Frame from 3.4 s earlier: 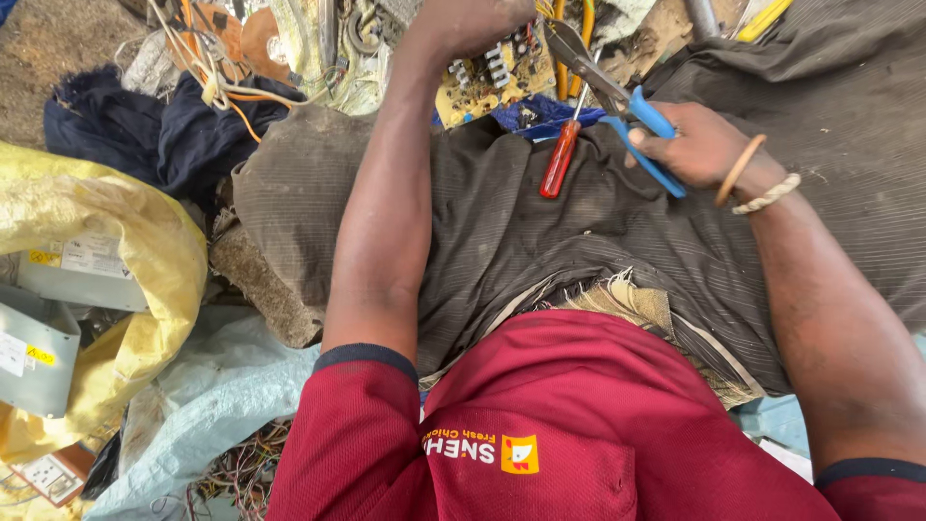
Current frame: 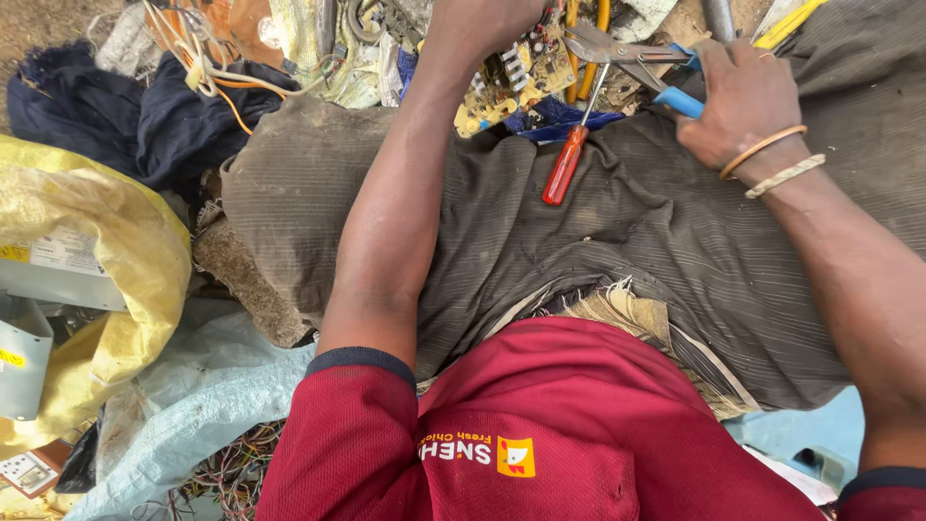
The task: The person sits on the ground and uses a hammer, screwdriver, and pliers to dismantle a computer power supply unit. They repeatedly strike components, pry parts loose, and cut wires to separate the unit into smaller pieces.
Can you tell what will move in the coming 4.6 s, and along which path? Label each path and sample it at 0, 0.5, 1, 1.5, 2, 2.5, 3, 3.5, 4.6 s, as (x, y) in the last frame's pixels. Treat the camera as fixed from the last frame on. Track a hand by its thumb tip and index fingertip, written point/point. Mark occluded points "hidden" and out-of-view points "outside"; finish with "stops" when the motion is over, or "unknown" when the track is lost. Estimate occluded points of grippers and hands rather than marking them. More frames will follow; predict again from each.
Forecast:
blue-handled cutting pliers: (634, 61) (622, 47) (631, 50) (606, 42) (610, 37) (605, 30) (598, 31) (599, 40) (600, 38)
power supply circuit board: hidden hidden hidden (464, 57) (464, 57) (464, 57) (510, 60) (513, 67) (520, 86)
right hand: (683, 114)/(708, 56) (688, 97)/(703, 44) (676, 78)/(685, 42) (632, 80)/(654, 47) (621, 66)/(658, 10) (627, 67)/(651, 22) (633, 70)/(644, 51) (615, 91)/(636, 94) (663, 91)/(685, 44)

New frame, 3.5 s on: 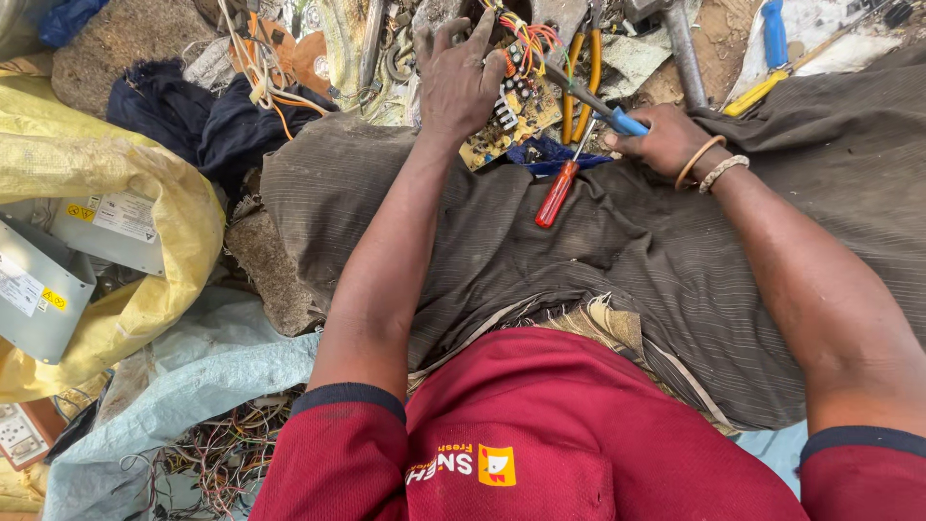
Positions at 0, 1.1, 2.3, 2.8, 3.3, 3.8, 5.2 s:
blue-handled cutting pliers: (593, 101) (593, 99) (584, 103) (580, 93) (580, 100) (545, 72) (550, 70)
power supply circuit board: (511, 107) (515, 119) hidden hidden (502, 127) stops
left hand: (500, 50)/(485, 9) (531, 26)/(520, 13) unknown
right hand: (605, 143)/(625, 148) (647, 146)/(665, 109) (625, 139)/(633, 117) (596, 128)/(632, 97) (603, 137)/(624, 114) (598, 151)/(630, 102) (615, 126)/(624, 95)

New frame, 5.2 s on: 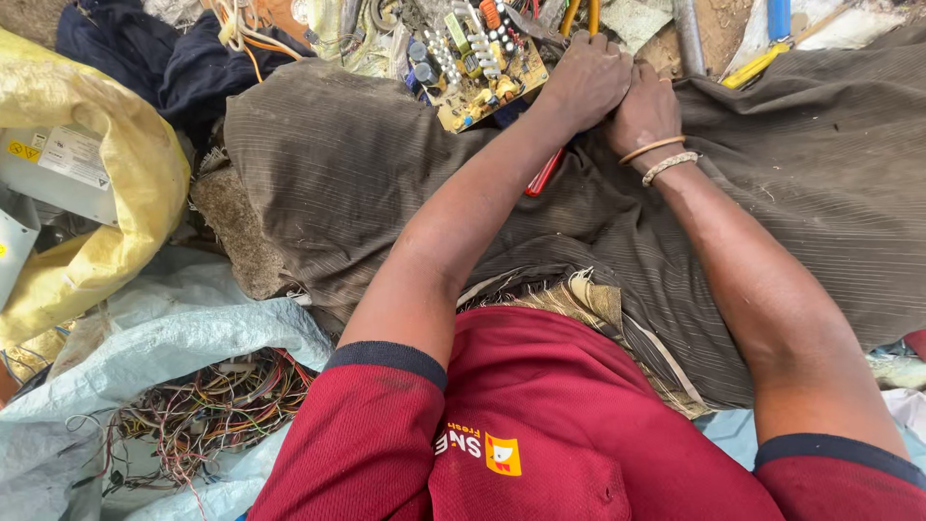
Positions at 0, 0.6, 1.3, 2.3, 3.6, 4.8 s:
blue-handled cutting pliers: (544, 36) (536, 28) (545, 32) (560, 48) (556, 44) (552, 32)
left hand: (617, 75)/(610, 65) (603, 75)/(604, 60) (613, 80)/(605, 77) (629, 96)/(637, 80) (620, 100)/(637, 83) (631, 74)/(634, 56)
right hand: (608, 99)/(618, 67) (598, 106)/(622, 62) (603, 99)/(624, 68) (632, 95)/(618, 80) (597, 149)/(594, 114) (614, 105)/(633, 65)

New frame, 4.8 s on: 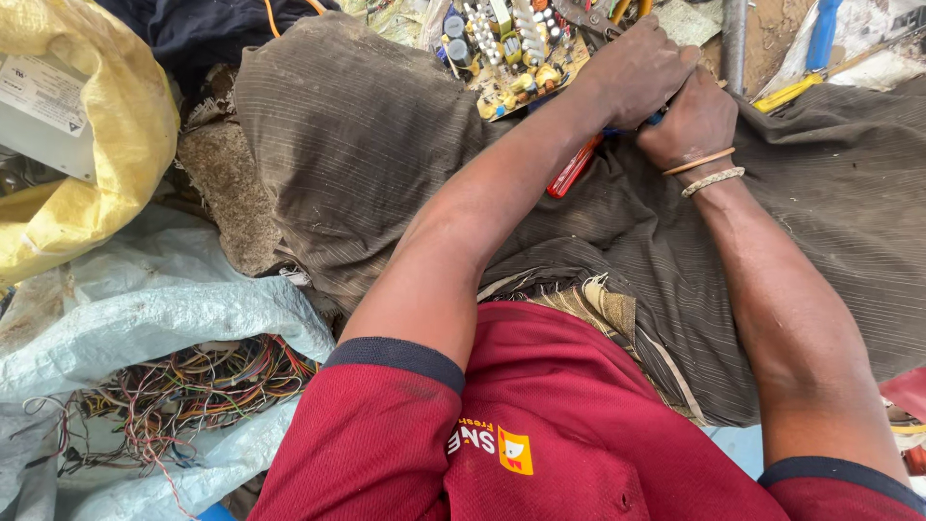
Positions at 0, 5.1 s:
blue-handled cutting pliers: (593, 22) (641, 210)
left hand: (666, 81)/(672, 62) outside
right hand: (643, 110)/(670, 71) (658, 79)/(666, 86)

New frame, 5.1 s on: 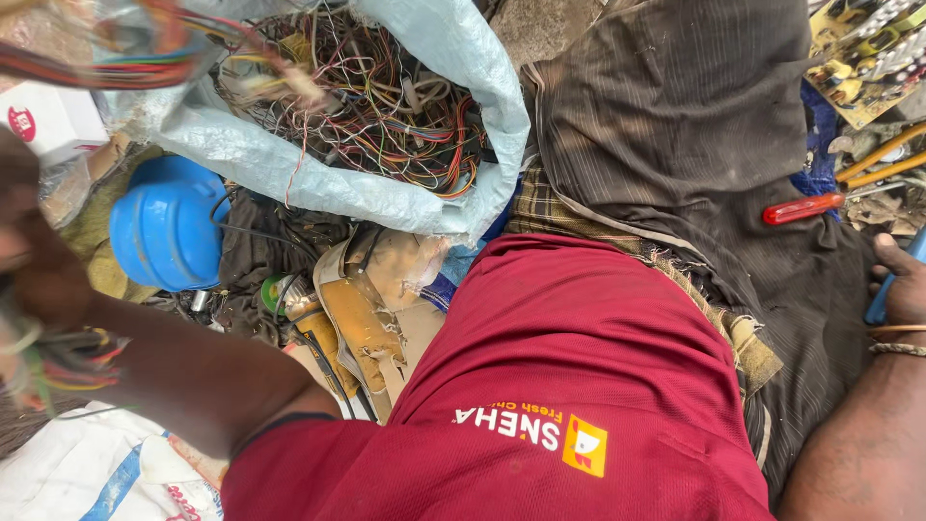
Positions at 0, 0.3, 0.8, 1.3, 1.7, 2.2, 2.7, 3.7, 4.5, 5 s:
blue-handled cutting pliers: (894, 278) (883, 296) outside outside outside stops
power supply circuit board: (868, 61) (868, 61) (868, 61) (803, 71) (808, 84) (901, 27) (913, 44) outside outside outside
bundle of multicolored wires: (101, 72) (201, 131) (404, 123) (409, 62) stops
left hand: (42, 172)/(37, 131) (164, 136)/(142, 98) (394, 95)/(365, 62) outside (868, 53)/(807, 19) (912, 32)/outside (808, 70)/(914, 6) (922, 33)/outside outside outside
right hand: (877, 224)/(872, 235) (874, 223)/(862, 228) outside outside (811, 208)/(810, 234) (907, 242)/outside outside outside outside outside

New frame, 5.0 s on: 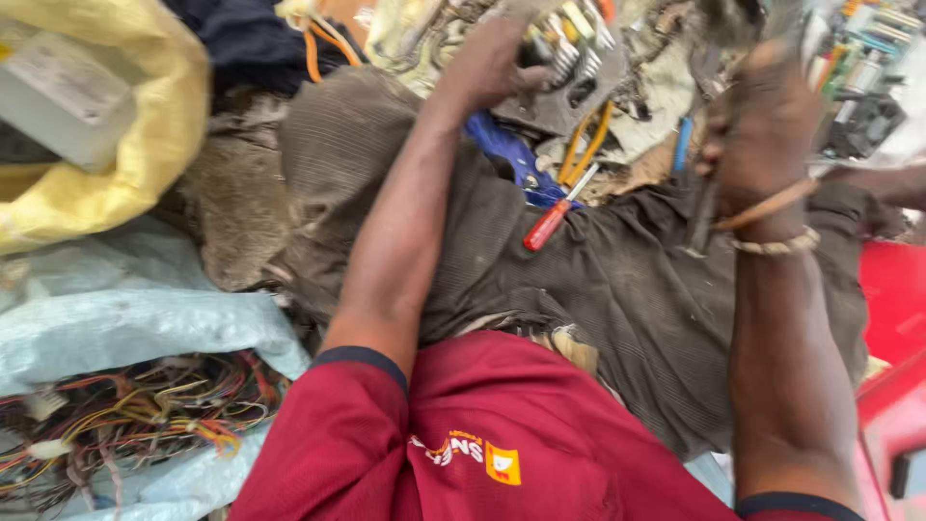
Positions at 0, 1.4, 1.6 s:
metal-handled hammer: (752, 72) (722, 46) (869, 129)
left hand: (548, 74)/(541, 13) (544, 81)/(545, 6) (537, 81)/(521, 18)
right hand: (760, 74)/(736, 98) (695, 69)/(680, 88) outside/(893, 59)

